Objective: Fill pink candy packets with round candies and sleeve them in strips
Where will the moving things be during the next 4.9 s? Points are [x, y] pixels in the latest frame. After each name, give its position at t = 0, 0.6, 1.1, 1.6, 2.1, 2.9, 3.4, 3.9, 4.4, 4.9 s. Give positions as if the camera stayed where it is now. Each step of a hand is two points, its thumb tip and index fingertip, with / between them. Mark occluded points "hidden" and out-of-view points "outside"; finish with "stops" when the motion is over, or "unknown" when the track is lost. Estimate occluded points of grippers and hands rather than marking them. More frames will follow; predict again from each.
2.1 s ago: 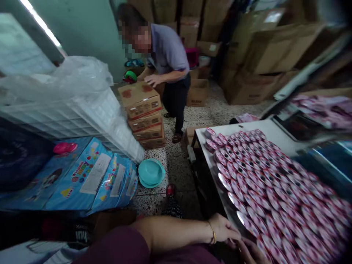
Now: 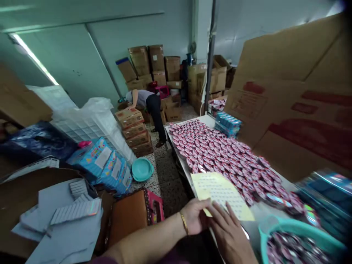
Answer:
yellow sticker sheet: [221, 195] [158, 149] [141, 138] [126, 129] [126, 124] [129, 122] [126, 127] [123, 131] [127, 126] [129, 131]
left hand: [208, 198]/[218, 198] [156, 151]/[158, 149] [142, 139]/[142, 140] [127, 130]/[127, 131] [127, 124]/[126, 126] [129, 122]/[130, 124] unknown
right hand: [215, 224]/[205, 218] [160, 153]/[160, 152] [144, 141]/[143, 143] [129, 130]/[128, 131] [129, 126]/[128, 126] [130, 123]/[130, 125] [138, 124]/[138, 125] [134, 122]/[133, 123] [132, 126]/[131, 127] [131, 132]/[130, 133]

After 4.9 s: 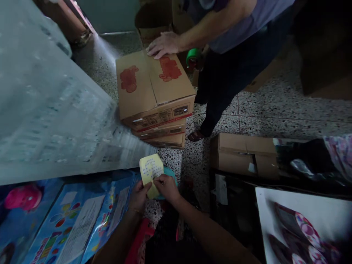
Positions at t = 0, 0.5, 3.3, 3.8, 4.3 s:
yellow sticker sheet: [152, 173] [163, 181] hidden [166, 168] [169, 169]
left hand: [153, 182]/[153, 178] [164, 186]/[163, 184] unknown
right hand: [156, 181]/[153, 183] [166, 186]/[164, 188] [179, 146]/[180, 146] [171, 171]/[170, 169] [169, 173]/[167, 171]

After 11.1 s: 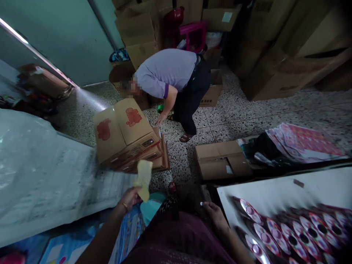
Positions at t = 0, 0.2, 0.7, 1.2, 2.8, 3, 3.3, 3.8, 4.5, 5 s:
yellow sticker sheet: [144, 179] [153, 214] outside hidden hidden hidden hidden hidden hidden hidden
left hand: [142, 189]/[142, 188] [146, 210]/[147, 209] [190, 244]/[192, 232] unknown
right hand: [204, 204]/[203, 208] [204, 214]/[204, 218] outside unknown

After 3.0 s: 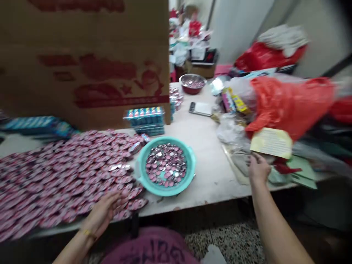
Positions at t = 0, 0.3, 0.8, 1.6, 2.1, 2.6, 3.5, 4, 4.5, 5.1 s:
yellow sticker sheet: [272, 143] [248, 147] hidden hidden hidden hidden hidden hidden hidden hidden
handful of round pink and silver candies: hidden hidden [160, 168] outside outside outside outside outside outside outside
left hand: [119, 200]/[118, 195] [114, 217]/[115, 215] [70, 256]/[77, 251] outside outside outside outside outside unknown
right hand: [244, 157]/[243, 154] [160, 187]/[156, 171] [152, 170]/[155, 169] outside [11, 185]/[16, 184] unknown

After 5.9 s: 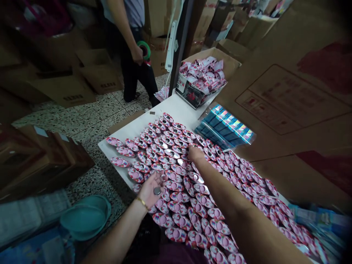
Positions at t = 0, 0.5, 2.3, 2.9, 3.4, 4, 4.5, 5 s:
handful of round pink and silver candies: [157, 191] [166, 192] hidden hidden hidden hidden hidden hidden
handful of round pink and silver candies: hidden hidden hidden hidden [187, 198] [182, 181] [183, 171] [180, 169]
left hand: [157, 172]/[162, 172] [164, 173]/[171, 176] [186, 226]/[181, 220] [207, 220]/[215, 224] [185, 183]/[188, 187] [182, 171]/[185, 173] [184, 162]/[188, 164] [181, 161]/[184, 163]

